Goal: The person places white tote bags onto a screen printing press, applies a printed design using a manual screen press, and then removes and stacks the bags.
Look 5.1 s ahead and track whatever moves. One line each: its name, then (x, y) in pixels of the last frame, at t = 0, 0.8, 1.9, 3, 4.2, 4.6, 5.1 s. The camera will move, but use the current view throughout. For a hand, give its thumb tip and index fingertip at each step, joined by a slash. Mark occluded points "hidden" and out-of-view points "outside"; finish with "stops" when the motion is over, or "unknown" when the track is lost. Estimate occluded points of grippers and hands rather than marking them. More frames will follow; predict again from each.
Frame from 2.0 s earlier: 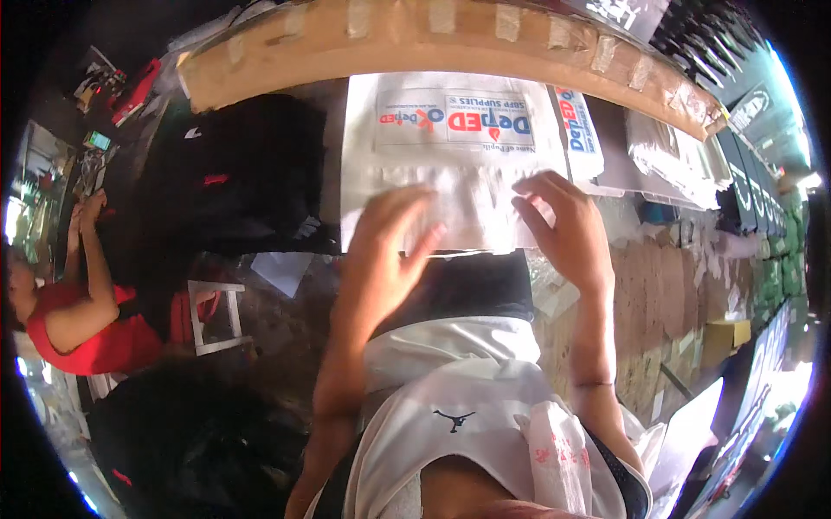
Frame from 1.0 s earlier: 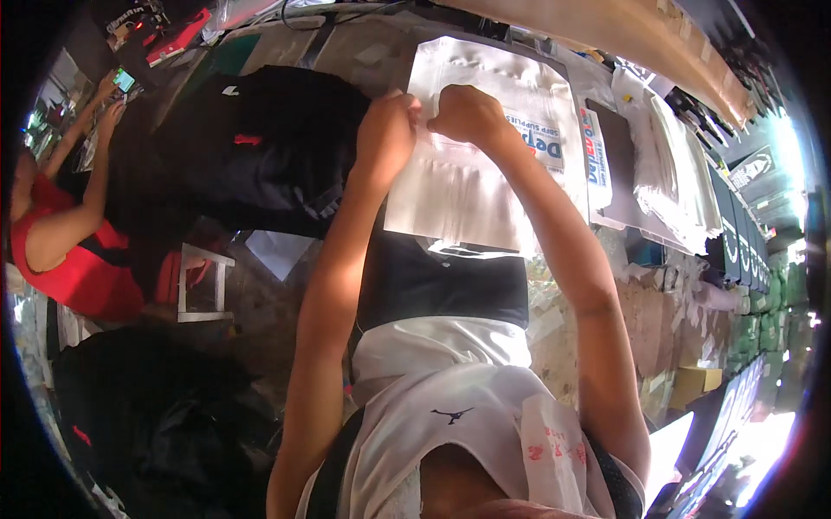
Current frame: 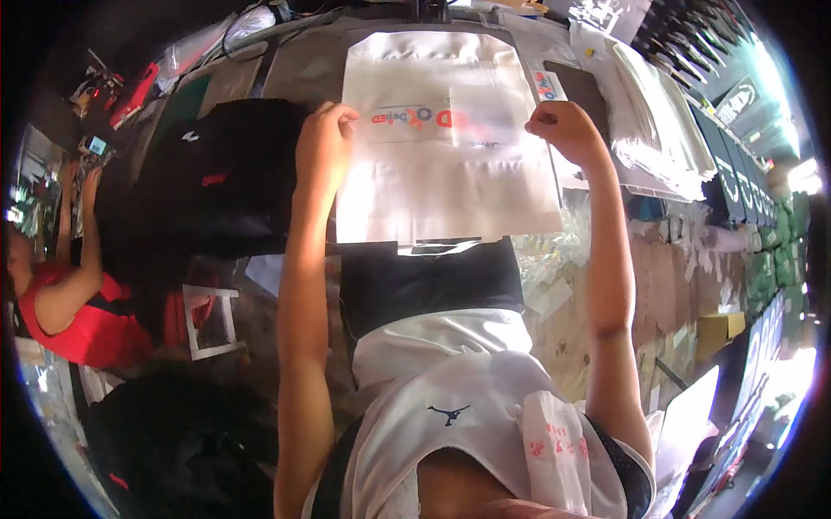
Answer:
white tote bag: (444, 140) (447, 139) (450, 140) (444, 135) (696, 380) (603, 486) (602, 484)
translucent transfer film sheet: (478, 119) (530, 128) (547, 257) hidden hidden hidden hidden
left hand: (347, 124)/(351, 115) (343, 124)/(349, 115) (587, 441)/(636, 384) (467, 242)/(481, 246) (589, 287)/(586, 284) (612, 441)/(618, 431) (605, 456)/(622, 429)
right hand: (528, 128)/(536, 128) (591, 155)/(591, 158) (569, 223)/(573, 223) (458, 49)/(462, 32) unknown

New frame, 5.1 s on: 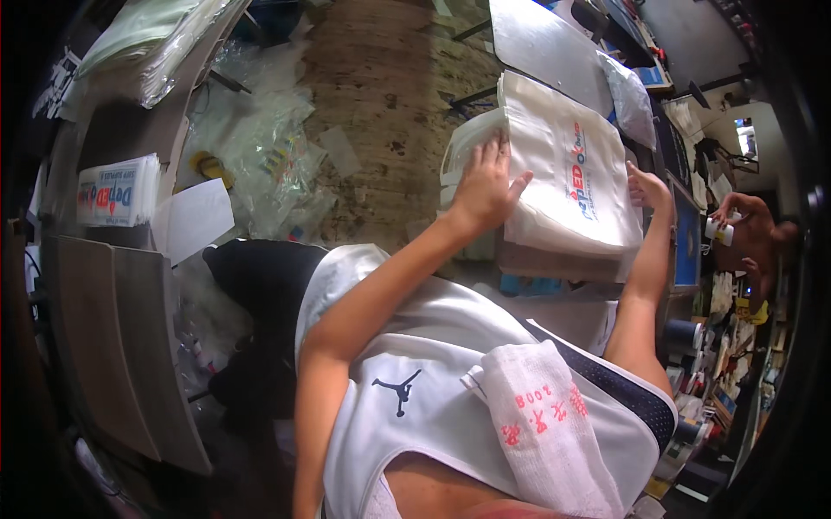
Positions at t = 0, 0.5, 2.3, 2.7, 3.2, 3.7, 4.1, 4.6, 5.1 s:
white tote bag: hidden hidden (91, 81) (125, 374) (144, 335) (164, 340) (157, 334) (147, 344) (135, 359)
left hand: (527, 172)/(500, 135) (526, 174)/(502, 143) (294, 236)/(303, 227) (135, 417)/(137, 391) (123, 442)/(120, 411) (309, 415)/(223, 404) (266, 411)/(237, 394) (240, 419)/(234, 409) (213, 432)/(218, 415)
right hand: (634, 171)/(631, 181) (627, 150)/(638, 161) (118, 31)/(129, 19) (221, 388)/(195, 398) (166, 220)/(165, 198) (206, 207)/(200, 194) (205, 228)/(203, 212) (192, 251)/(193, 232) (172, 286)/(152, 270)

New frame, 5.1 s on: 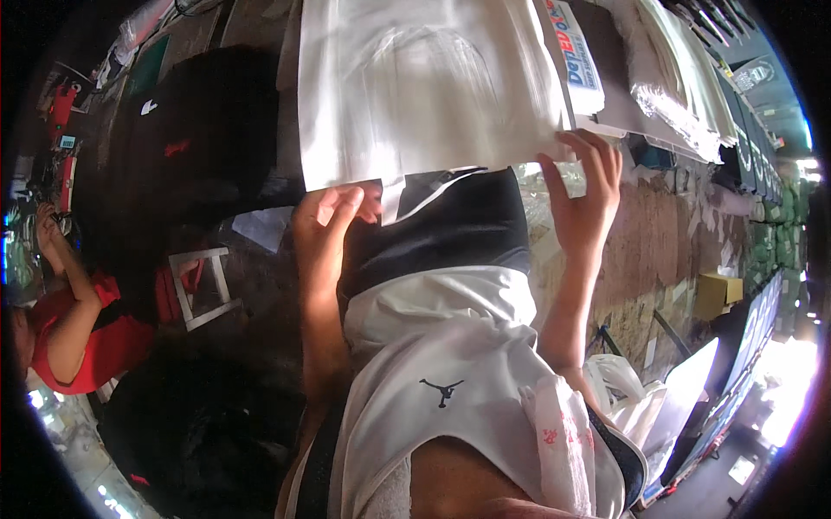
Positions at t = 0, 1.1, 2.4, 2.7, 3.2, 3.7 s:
white tote bag: (428, 75) (444, 67) stops
translucent transfer film sheet: hidden hidden (611, 114) (624, 119) (577, 185) (447, 33)
left hand: (345, 183)/(364, 188) (301, 172)/(332, 185) (500, 208)/(504, 189) (538, 198)/(539, 179) (514, 213)/(508, 146) (339, 14)/(337, 10)
right hand: (541, 157)/(561, 137) (606, 107)/(613, 109) (647, 123)/(649, 122) (661, 131)/(664, 127) (619, 146)/(613, 131) (550, 1)/outside

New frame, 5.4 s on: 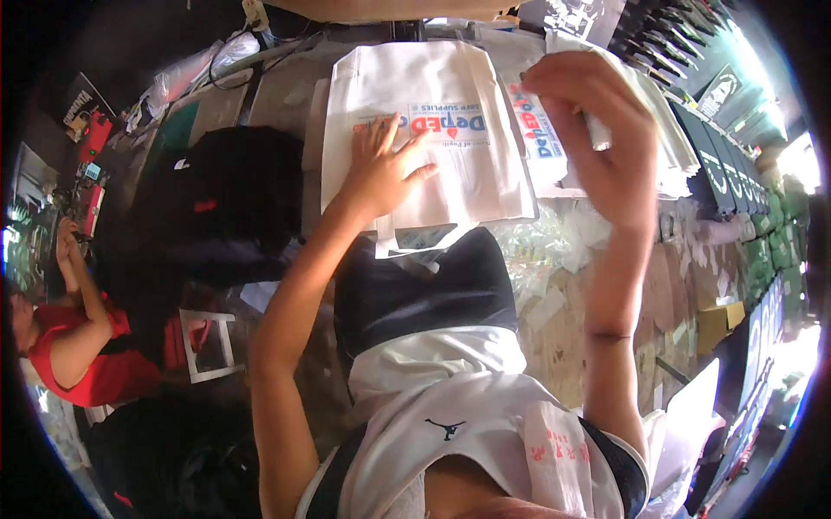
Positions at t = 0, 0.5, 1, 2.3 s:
brown covered heat press upper platen: (396, 9) outside outside (385, 6)
left hand: (432, 170)/(428, 132) (443, 172)/(437, 128) (438, 185)/(430, 142) (430, 318)/(445, 286)

